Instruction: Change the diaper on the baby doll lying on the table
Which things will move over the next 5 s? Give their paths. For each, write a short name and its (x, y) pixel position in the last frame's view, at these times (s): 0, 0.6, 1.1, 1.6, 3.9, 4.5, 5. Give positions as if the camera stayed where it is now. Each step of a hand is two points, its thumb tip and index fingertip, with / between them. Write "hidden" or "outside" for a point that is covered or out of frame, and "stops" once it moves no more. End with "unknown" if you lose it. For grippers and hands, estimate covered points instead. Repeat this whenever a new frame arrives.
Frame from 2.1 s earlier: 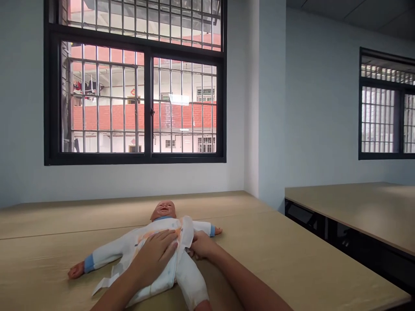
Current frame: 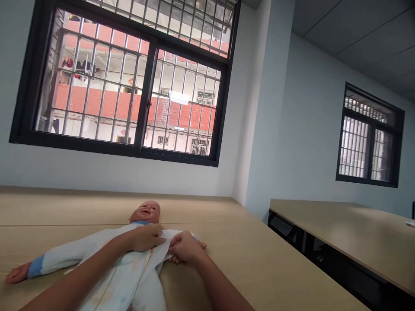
white patterned diaper: (126, 273) (124, 278) (127, 277) (120, 279) (101, 286) (115, 284) (105, 290)
left hand: (165, 238)/(159, 243) (166, 243)/(166, 244) (160, 254)/(161, 263) (151, 274)/(158, 260) outside/(78, 297) (57, 306)/(55, 305) (59, 295)/(55, 285)
right hand: (168, 251)/(168, 252) (167, 251)/(167, 247) (171, 253)/(169, 248) (170, 254)/(169, 247) (104, 252)/(99, 251) (88, 285)/(96, 262) (87, 268)/(84, 258)

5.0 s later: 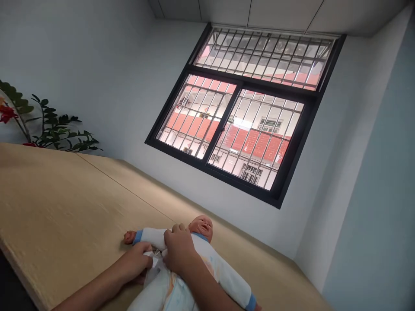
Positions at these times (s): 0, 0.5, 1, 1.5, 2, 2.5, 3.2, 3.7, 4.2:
white patterned diaper: (172, 288) (175, 290) (181, 292) (187, 293) (196, 290) (194, 288) (198, 285) (198, 286) (203, 289)
left hand: (150, 266)/(149, 255) (148, 256)/(152, 244) (164, 246)/(166, 237) (182, 256)/(189, 246) (187, 258)/(192, 247) (186, 261)/(186, 242) (182, 266)/(186, 265) (185, 262)/(184, 254) (199, 257)/(189, 264)
right hand: (167, 256)/(166, 245) (152, 277)/(160, 282) (154, 286)/(159, 248) (197, 219)/(184, 236) (190, 248)/(193, 250) (191, 262)/(187, 253) (222, 265)/(226, 272) (221, 273)/(224, 283) (217, 269)/(216, 280)

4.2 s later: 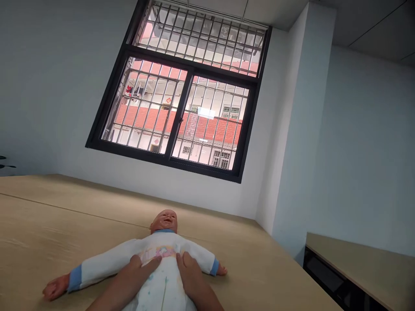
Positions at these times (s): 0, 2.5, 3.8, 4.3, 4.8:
white patterned diaper: (163, 277) (158, 292) (155, 288) (155, 286) (154, 290)
right hand: (178, 254)/(177, 264) (179, 276)/(176, 274) (178, 295)/(172, 288) (173, 278)/(173, 267) (170, 306)/(166, 277)

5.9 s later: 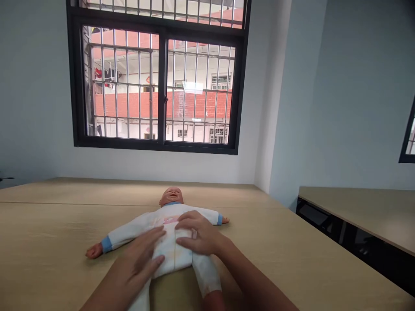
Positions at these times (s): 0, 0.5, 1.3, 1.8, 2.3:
white patterned diaper: (172, 244) (172, 246) (172, 247) (164, 254) (166, 253)
left hand: (159, 254)/(162, 235) (156, 260)/(160, 245) (147, 279)/(148, 251) (144, 242)/(141, 254) (158, 224)/(158, 236)
right hand: (180, 239)/(177, 231) (192, 226)/(190, 230) (197, 221)/(198, 227) (185, 225)/(192, 231) (187, 225)/(191, 232)

